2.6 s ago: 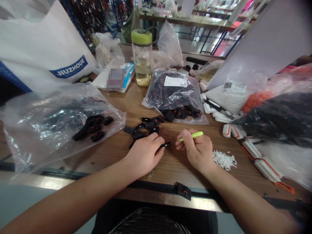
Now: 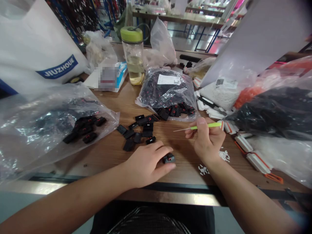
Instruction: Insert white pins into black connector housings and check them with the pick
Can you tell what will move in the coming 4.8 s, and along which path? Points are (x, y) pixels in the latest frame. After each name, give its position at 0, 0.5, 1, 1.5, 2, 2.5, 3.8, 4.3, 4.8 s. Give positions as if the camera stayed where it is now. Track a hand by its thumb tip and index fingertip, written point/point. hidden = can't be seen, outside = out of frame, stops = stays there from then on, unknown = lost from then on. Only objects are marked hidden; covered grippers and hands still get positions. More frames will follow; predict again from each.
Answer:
green-handled pick: (205, 127) (204, 127) (191, 131) (186, 134) (184, 138) (185, 137) (204, 125) stops
black connector housing: (168, 158) (167, 152) (162, 146) (162, 145) (162, 145) (162, 146) (159, 148) stops
bunch of black connector housings: (138, 130) (138, 130) (138, 130) (138, 130) (138, 130) (138, 130) (147, 132) (140, 131) (148, 139)
left hand: (172, 165)/(173, 154) (165, 151)/(168, 150) (160, 148)/(163, 146) (160, 148)/(162, 146) (160, 148)/(163, 146) (160, 148)/(162, 147) (159, 122)/(154, 117) (148, 114)/(152, 115) (164, 150)/(164, 136)
right hand: (200, 118)/(190, 127) (200, 119)/(189, 127) (185, 124)/(179, 135) (179, 130)/(174, 139) (174, 135)/(172, 144) (176, 133)/(172, 141) (199, 118)/(189, 126) stops

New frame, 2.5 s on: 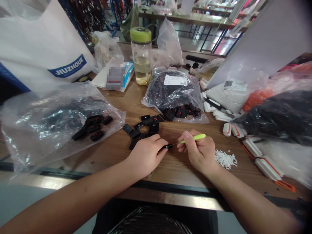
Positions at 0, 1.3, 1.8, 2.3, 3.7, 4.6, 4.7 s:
green-handled pick: (193, 138) (212, 127) (212, 128) (210, 127) (214, 124) stops
bunch of black connector housings: (143, 127) (152, 132) (147, 131) (156, 139) (147, 130) stops
left hand: (165, 149)/(168, 148) (165, 123)/(160, 117) (155, 114)/(159, 115) (172, 152)/(171, 137) (150, 132)/(153, 126) stops
right hand: (184, 134)/(179, 143) (208, 120)/(196, 128) (206, 121)/(196, 128) (206, 120)/(195, 128) (209, 116)/(199, 124) stops

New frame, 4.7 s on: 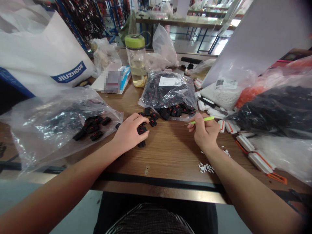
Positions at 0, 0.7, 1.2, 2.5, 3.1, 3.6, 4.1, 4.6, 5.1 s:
green-handled pick: (202, 120) (205, 120) (205, 120) (201, 121) (202, 121) (202, 120) (208, 114) (227, 136) (223, 139)
bunch of black connector housings: (142, 129) (128, 143) (128, 143) (128, 143) (140, 146) (124, 136) hidden hidden hidden
handful of black connector housings: (150, 117) (150, 117) (152, 117) (95, 116) (98, 122) (98, 122) hidden hidden hidden
black connector housing: hidden hidden hidden hidden hidden hidden hidden (164, 113) (167, 136)
black connector housing: hidden hidden hidden hidden hidden hidden hidden (168, 115) (173, 125)
left hand: (147, 131)/(149, 124) (104, 123)/(109, 119) (159, 123)/(152, 113) (104, 124)/(105, 113) (146, 153)/(145, 142) (125, 137)/(123, 133) (143, 136)/(145, 131) (165, 115)/(162, 113) (166, 139)/(171, 133)
right hand: (197, 113)/(190, 122) (200, 113)/(192, 121) (199, 113)/(191, 121) (196, 114)/(189, 123) (197, 113)/(189, 122) (196, 113)/(189, 123) (200, 109)/(195, 114) (217, 133)/(215, 131) (218, 139)/(214, 135)

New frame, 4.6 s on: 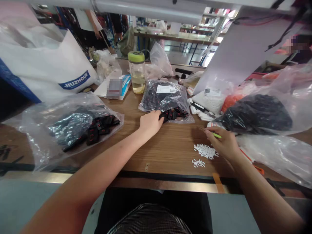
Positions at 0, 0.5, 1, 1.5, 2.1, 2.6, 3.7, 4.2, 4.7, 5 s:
black connector housing: (161, 116) (165, 137) (163, 139) (168, 141) (171, 146) (171, 157) (172, 157) (172, 155) (170, 153) (169, 153)
black connector housing: (165, 118) (169, 127) stops
left hand: (162, 118)/(159, 117) (164, 139)/(168, 134) (163, 141)/(163, 139) (170, 142)/(176, 140) (171, 149)/(174, 146) (173, 160)/(171, 158) (172, 160)/(171, 158) (172, 157)/(171, 156) (168, 156)/(170, 155) (168, 156)/(169, 155)
right hand: (207, 133)/(205, 131) (208, 138)/(204, 135) (206, 136)/(204, 137) (211, 136)/(211, 140) (214, 132)/(213, 136) (223, 154)/(220, 154) (230, 157)/(223, 156) (227, 156)/(226, 158) (177, 151)/(176, 153) (177, 152)/(175, 154)

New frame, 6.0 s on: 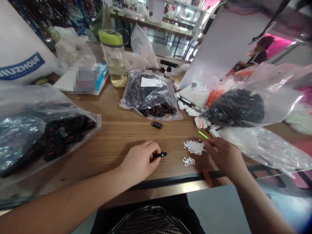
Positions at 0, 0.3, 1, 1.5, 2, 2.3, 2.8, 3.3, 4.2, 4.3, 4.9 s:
black connector housing: (157, 125) (157, 125) (157, 125) (157, 125) (157, 125) (157, 125) (158, 133) (151, 131) (157, 146) stops
small white pin: hidden hidden (194, 145) (160, 155) (160, 155) (161, 153) hidden hidden hidden hidden hidden
left hand: (157, 159)/(158, 157) (157, 158)/(158, 157) (157, 158)/(158, 157) (157, 158)/(158, 158) (157, 158)/(158, 157) (156, 156)/(157, 155) (151, 143)/(154, 137) (154, 135)/(151, 132) (157, 147)/(158, 145) stops
right hand: (204, 144)/(202, 143) (210, 148)/(206, 150) (195, 146)/(195, 146) (164, 154)/(163, 159) (164, 158)/(160, 158) (166, 142)/(162, 142) (159, 136)/(156, 133) (155, 139)/(155, 139) (202, 138)/(203, 142) (203, 138)/(205, 143) (184, 138)/(185, 140)

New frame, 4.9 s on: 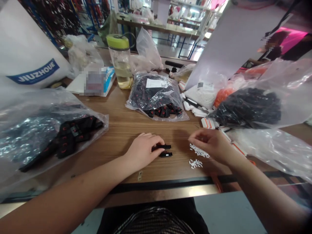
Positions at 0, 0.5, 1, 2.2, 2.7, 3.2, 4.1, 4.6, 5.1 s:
small white pin: (189, 140) (166, 146) (166, 147) (168, 147) (167, 147) (168, 146) (166, 147) hidden hidden
small white pin: hidden hidden hidden hidden hidden (214, 146) (167, 146) (163, 147) (165, 148)
right hand: (191, 140)/(191, 142) (169, 146)/(170, 148) (169, 147)/(169, 150) (212, 144)/(214, 148) (213, 145)/(210, 147) (216, 145)/(214, 148) (170, 146)/(170, 148) (167, 147)/(167, 149) (172, 141)/(166, 141)

